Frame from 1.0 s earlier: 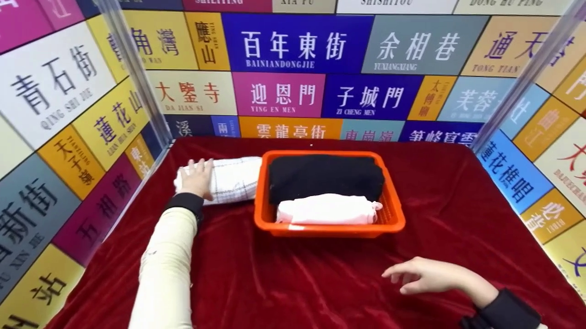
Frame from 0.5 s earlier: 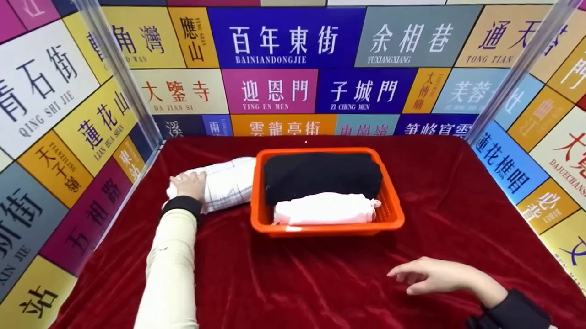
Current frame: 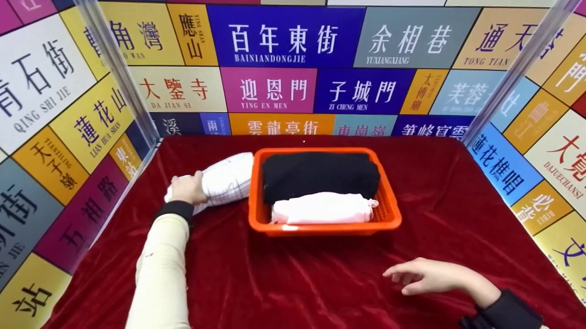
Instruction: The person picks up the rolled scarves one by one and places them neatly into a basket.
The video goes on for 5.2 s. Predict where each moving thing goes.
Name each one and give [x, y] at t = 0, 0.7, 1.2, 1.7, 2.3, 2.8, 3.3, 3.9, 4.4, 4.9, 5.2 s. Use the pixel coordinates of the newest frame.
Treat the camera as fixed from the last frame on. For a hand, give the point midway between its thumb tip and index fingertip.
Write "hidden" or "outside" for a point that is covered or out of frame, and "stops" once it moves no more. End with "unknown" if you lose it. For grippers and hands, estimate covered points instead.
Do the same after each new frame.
rolled white plaid scarf: [215, 183] [201, 158] [268, 156] [338, 291] [340, 273] [338, 275] [338, 279] [337, 278] [337, 277] [341, 262] [340, 214]
left hand: [209, 184] [187, 160] [241, 156] [314, 269] [324, 254] [314, 255] [309, 259] [307, 259] [308, 259] [307, 242] [306, 197]
right hand: [399, 279] [399, 278] [393, 269] unknown

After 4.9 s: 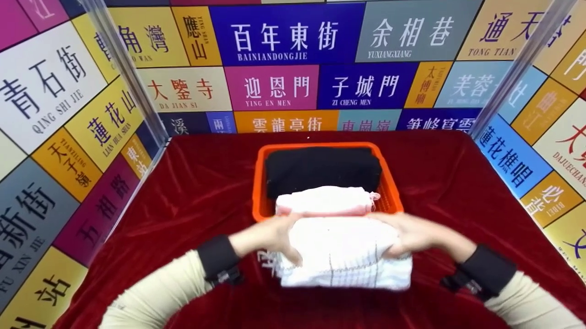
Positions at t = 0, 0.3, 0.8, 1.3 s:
rolled white plaid scarf: [342, 253] [340, 206] [332, 179] [333, 188]
left hand: [309, 235] [306, 190] [306, 164] [317, 175]
right hand: [378, 233] [380, 189] [366, 160] [361, 172]

